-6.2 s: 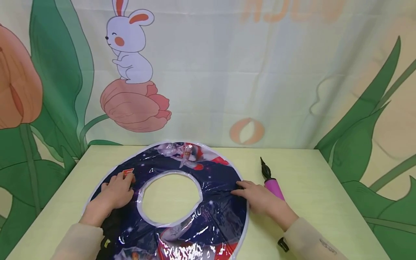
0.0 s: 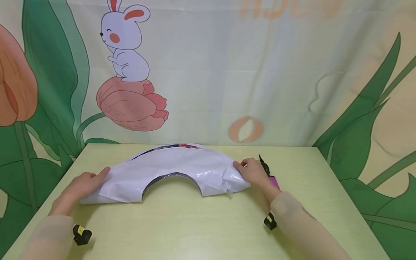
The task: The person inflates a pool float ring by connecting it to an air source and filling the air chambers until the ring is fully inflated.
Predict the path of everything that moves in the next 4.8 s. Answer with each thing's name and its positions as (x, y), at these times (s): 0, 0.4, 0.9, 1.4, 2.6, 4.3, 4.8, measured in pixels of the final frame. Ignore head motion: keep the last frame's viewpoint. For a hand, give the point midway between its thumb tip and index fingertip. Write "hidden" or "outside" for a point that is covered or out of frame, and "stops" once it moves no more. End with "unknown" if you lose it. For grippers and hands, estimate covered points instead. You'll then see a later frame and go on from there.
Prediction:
inflatable pool ring, navy print and white back: (169, 168) (169, 167) (169, 165) (169, 162) (167, 184) (163, 184) (164, 190)
left hand: (108, 169) (97, 185) (99, 191) (97, 175) (99, 170) (93, 199) (95, 193)
right hand: (229, 162) (234, 170) (236, 173) (238, 162) (235, 166) (235, 173) (234, 171)

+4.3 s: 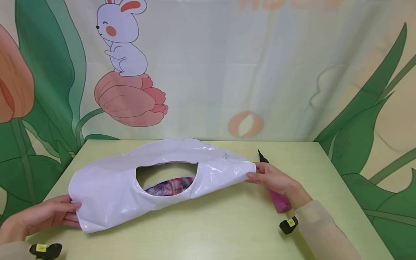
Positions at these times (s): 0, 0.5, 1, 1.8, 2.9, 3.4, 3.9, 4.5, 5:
inflatable pool ring, navy print and white back: (162, 181) (164, 186) (166, 197) (166, 201) (164, 203) stops
left hand: (93, 196) (94, 190) (95, 199) (108, 181) (204, 178) (210, 181) (211, 182) (211, 182) (216, 178)
right hand: (236, 169) (234, 167) (236, 175) (232, 175) (220, 178) (219, 181) (220, 182) (222, 179) (223, 178)

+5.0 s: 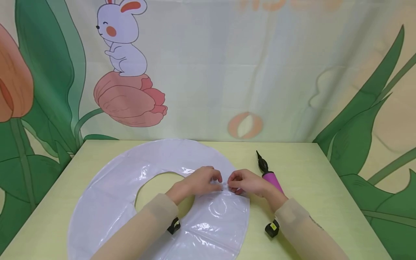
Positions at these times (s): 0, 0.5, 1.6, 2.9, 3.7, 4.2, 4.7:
pink hand pump with black nozzle: (270, 181) (270, 181) (270, 181) (262, 182) (257, 190) (257, 184) (256, 180)
right hand: (222, 179) (227, 179) (252, 168) (247, 176) (241, 186) (242, 182) (240, 179)

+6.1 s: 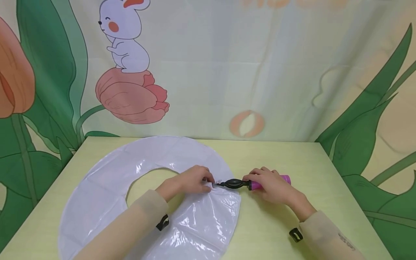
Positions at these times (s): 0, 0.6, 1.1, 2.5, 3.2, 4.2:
inflatable pool ring, navy print and white back: (151, 199) (151, 199) (151, 199) (144, 199) (140, 198) (135, 198)
pink hand pump with black nozzle: (254, 183) (253, 182) (252, 178) (246, 183) (244, 184) (239, 186)
left hand: (207, 181) (207, 179) (207, 176) (213, 174) (221, 180) (217, 181)

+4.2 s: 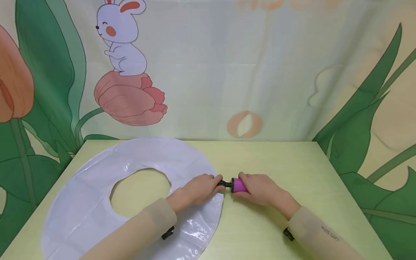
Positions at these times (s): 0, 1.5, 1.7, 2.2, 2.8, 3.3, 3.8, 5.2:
inflatable pool ring, navy print and white back: (135, 199) (118, 198) (119, 198) (127, 198) (117, 197) (126, 196) (115, 197) (126, 197)
pink hand pump with black nozzle: (238, 185) (245, 178) (244, 178) (231, 181) (243, 176) (229, 176) (242, 175) (229, 175)
left hand: (215, 180) (201, 177) (201, 176) (210, 176) (202, 174) (210, 173) (201, 172) (210, 172)
right hand: (230, 184) (243, 175) (243, 174) (226, 177) (242, 171) (226, 171) (240, 170) (225, 170)

